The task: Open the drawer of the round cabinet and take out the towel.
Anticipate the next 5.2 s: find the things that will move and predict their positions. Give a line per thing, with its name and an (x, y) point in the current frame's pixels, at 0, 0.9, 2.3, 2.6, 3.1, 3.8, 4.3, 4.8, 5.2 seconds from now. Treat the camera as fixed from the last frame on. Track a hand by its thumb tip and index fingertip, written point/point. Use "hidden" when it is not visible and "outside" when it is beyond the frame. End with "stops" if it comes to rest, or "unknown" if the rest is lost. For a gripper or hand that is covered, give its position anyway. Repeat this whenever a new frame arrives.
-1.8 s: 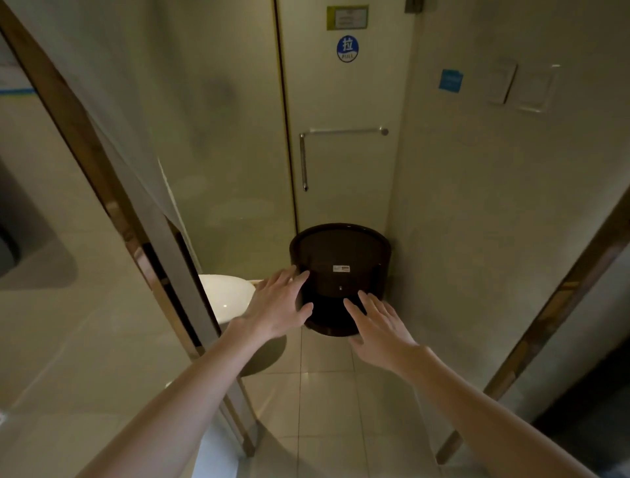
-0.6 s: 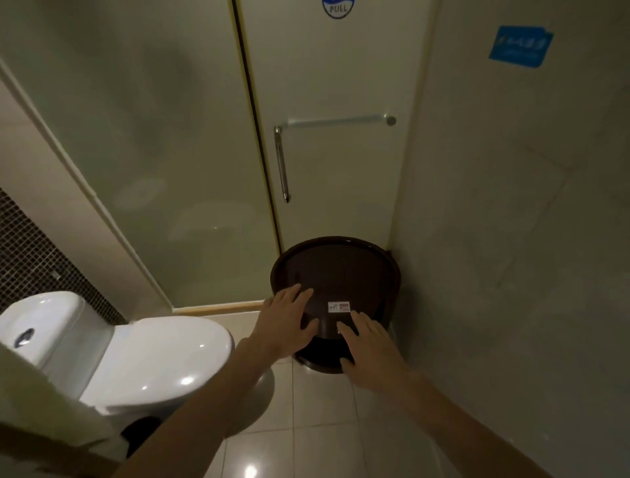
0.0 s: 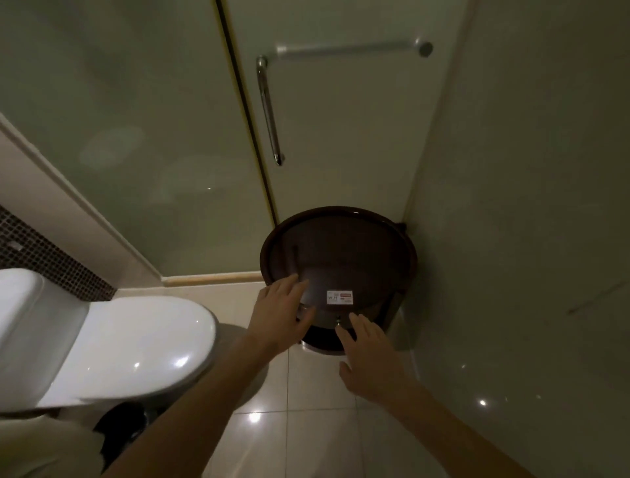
dark curved wooden drawer: (333, 319) (333, 319) (338, 332) (339, 350) (337, 367) (337, 370) stops
left hand: (314, 304)/(308, 276) (333, 293)/(331, 279) (335, 291)/(330, 278) (334, 292)/(330, 280) (334, 292)/(329, 279) (334, 293)/(330, 280) (334, 296)/(333, 284) (332, 358)/(336, 339) (335, 356)/(345, 335)
right hand: (336, 358)/(336, 319) (334, 335)/(334, 322) (345, 360)/(340, 357) (348, 373)/(342, 372) (347, 392)/(343, 392) (335, 386)/(342, 392) (338, 360)/(334, 341) (335, 347)/(331, 328) (336, 349)/(334, 330)

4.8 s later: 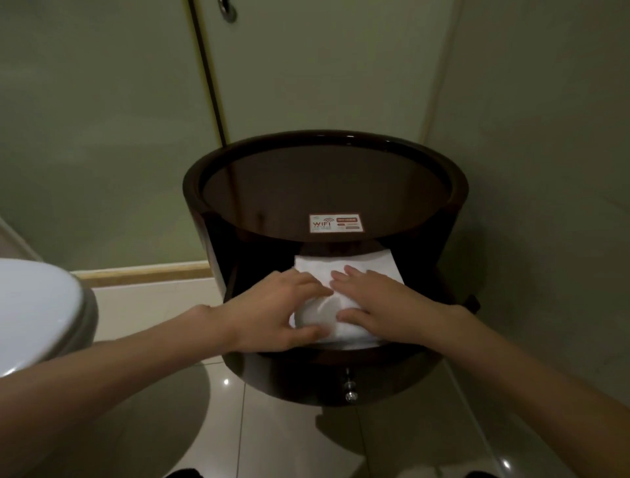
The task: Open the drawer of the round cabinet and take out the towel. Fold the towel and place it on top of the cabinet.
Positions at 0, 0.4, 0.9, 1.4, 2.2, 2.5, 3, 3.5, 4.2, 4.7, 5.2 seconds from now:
white folded towel: (343, 296) (343, 295) (344, 274) (337, 207) (314, 171) (318, 185) (320, 187) (329, 202) stops
white folded towel: hidden hidden (352, 306) (352, 306) (352, 306) (352, 306) (352, 306) (352, 306) (365, 311) (353, 291) (367, 249)
left hand: (331, 327)/(337, 288) (334, 332)/(354, 284) (336, 292)/(352, 246) (312, 186)/(318, 154) (315, 194)/(309, 173) (323, 195)/(322, 171) (322, 201)/(322, 181) (341, 293)/(342, 288) (340, 322)/(353, 302) (330, 273)/(340, 270) (344, 240)/(343, 213)
right hand: (334, 311)/(323, 276) (338, 312)/(330, 276) (357, 280)/(347, 259) (355, 185)/(356, 174) (329, 198)/(329, 170) (332, 203)/(330, 175) (338, 209)/(332, 187) (372, 296)/(359, 284) (373, 333)/(356, 294) (368, 301)/(361, 277) (357, 230)/(356, 218)

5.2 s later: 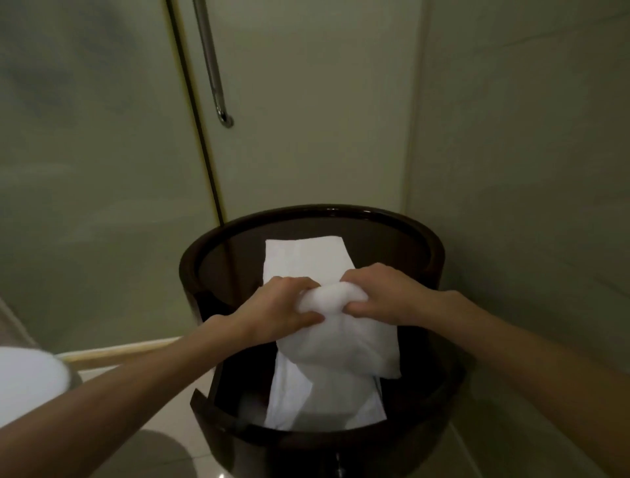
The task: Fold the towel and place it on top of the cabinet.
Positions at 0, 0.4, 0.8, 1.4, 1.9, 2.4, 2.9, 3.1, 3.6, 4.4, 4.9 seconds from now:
white folded towel: (340, 330) (324, 293) (314, 263) (299, 232) (303, 251) (307, 254) (310, 275) stops
white folded towel: (323, 399) (323, 399) (323, 399) (323, 399) (323, 399) (323, 399) (323, 399) (309, 387) (310, 367) (304, 363) (329, 324)
left hand: (326, 315)/(325, 289) (307, 265)/(314, 244) (288, 230)/(291, 218) (285, 241)/(287, 218) (310, 262)/(309, 234) (310, 266)/(311, 240) (311, 266)/(309, 242) (310, 266)/(309, 243) (311, 266)/(309, 243) (311, 268)/(309, 244) (327, 254)/(332, 254)
right hand: (339, 305)/(338, 292) (327, 256)/(329, 247) (321, 221)/(320, 210) (312, 223)/(306, 209) (318, 281)/(316, 239) (325, 314)/(315, 295) (327, 421)/(307, 384) (326, 416)/(306, 371) (335, 412)/(311, 356) (333, 366)/(314, 355) (340, 284)/(321, 268)

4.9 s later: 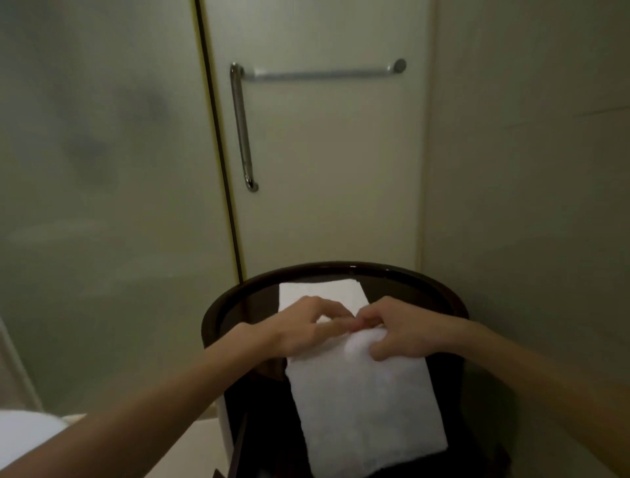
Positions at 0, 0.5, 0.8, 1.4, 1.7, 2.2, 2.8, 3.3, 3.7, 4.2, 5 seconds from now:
dark curved wooden drawer: (285, 458) (285, 458) (285, 458) (285, 458) (285, 458) (285, 458) (285, 458) outside outside outside (332, 435)
white folded towel: (364, 399) (355, 338) (344, 309) (323, 289) (325, 298) (326, 301) stops
left hand: (355, 321)/(358, 319) (344, 305)/(339, 295) (327, 269)/(319, 262) (313, 310)/(314, 284) (327, 314)/(326, 278) (329, 315)/(326, 279) (337, 323)/(336, 293) stops
right hand: (368, 351)/(347, 333) (374, 299)/(355, 283) (361, 277)/(360, 263) (343, 300)/(336, 278) (333, 323)/(331, 282) (344, 328)/(336, 291) (348, 477)/(326, 423) outside outside outside/(322, 431) (332, 421)/(336, 378)

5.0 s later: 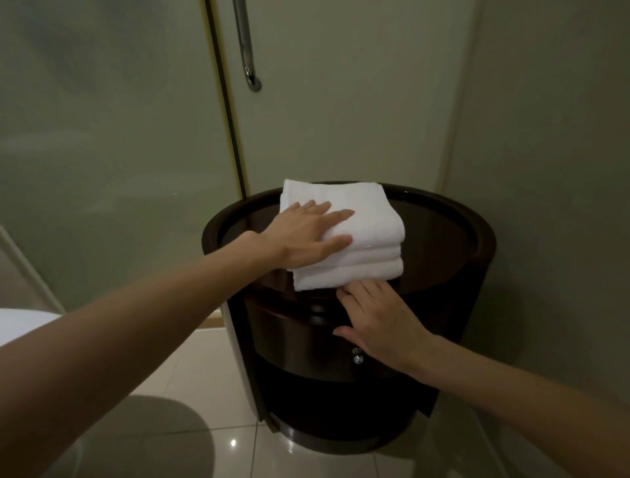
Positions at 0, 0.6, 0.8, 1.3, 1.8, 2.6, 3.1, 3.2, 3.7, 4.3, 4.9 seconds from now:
white folded towel: (348, 275) (348, 275) (348, 275) (348, 275) (348, 275) (348, 275) (348, 275) (348, 275) (348, 275) (348, 275) (345, 315)
white folded towel: (351, 256) (351, 256) (351, 256) (351, 256) (351, 256) (351, 256) (351, 256) (351, 256) (351, 256) (351, 256) (342, 289)
white folded towel: (344, 216) (344, 216) (344, 216) (344, 216) (338, 215) (342, 226) (343, 232) (344, 232) (345, 232) (341, 234) (339, 236)
left hand: (348, 235)/(352, 205) (349, 236)/(352, 206) (348, 237)/(351, 206) (326, 219)/(316, 189) (307, 226)/(292, 202) (307, 237)/(298, 215) (307, 250)/(295, 220) (312, 254)/(293, 219) (319, 327)/(331, 236) (316, 311)/(329, 239) (318, 311)/(323, 244)
right hand: (338, 334)/(344, 295) (337, 321)/(347, 303) (336, 323)/(346, 304) (349, 275)/(354, 259) (371, 220)/(381, 210) (387, 230)/(392, 220) (384, 243)/(396, 228) (382, 244)/(398, 224) (378, 319)/(362, 252) (370, 314)/(361, 246) (363, 307)/(356, 245)

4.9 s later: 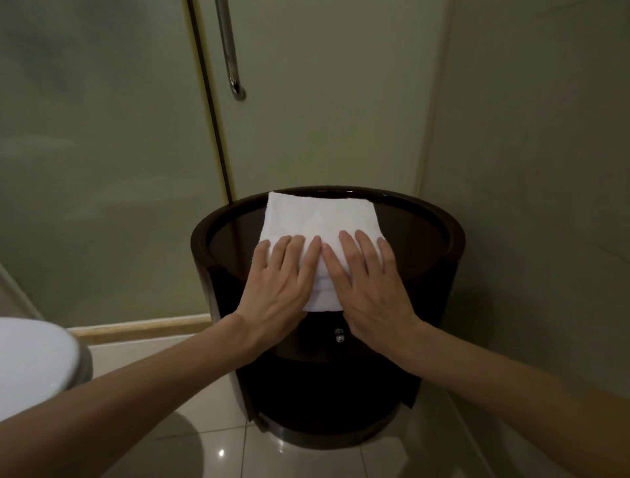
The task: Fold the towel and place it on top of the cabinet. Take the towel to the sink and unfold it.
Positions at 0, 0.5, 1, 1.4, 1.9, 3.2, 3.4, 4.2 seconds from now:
white folded towel: (324, 301) (324, 271) outside hidden hidden outside outside hidden
white folded towel: (324, 284) (325, 251) outside hidden hidden outside outside hidden
white folded towel: (322, 237) (322, 218) outside hidden hidden outside outside hidden
left hand: (303, 307)/(306, 244) (299, 289)/(303, 215) (308, 4)/outside unknown
right hand: (345, 302)/(337, 244) (337, 278)/(342, 218) outside unknown

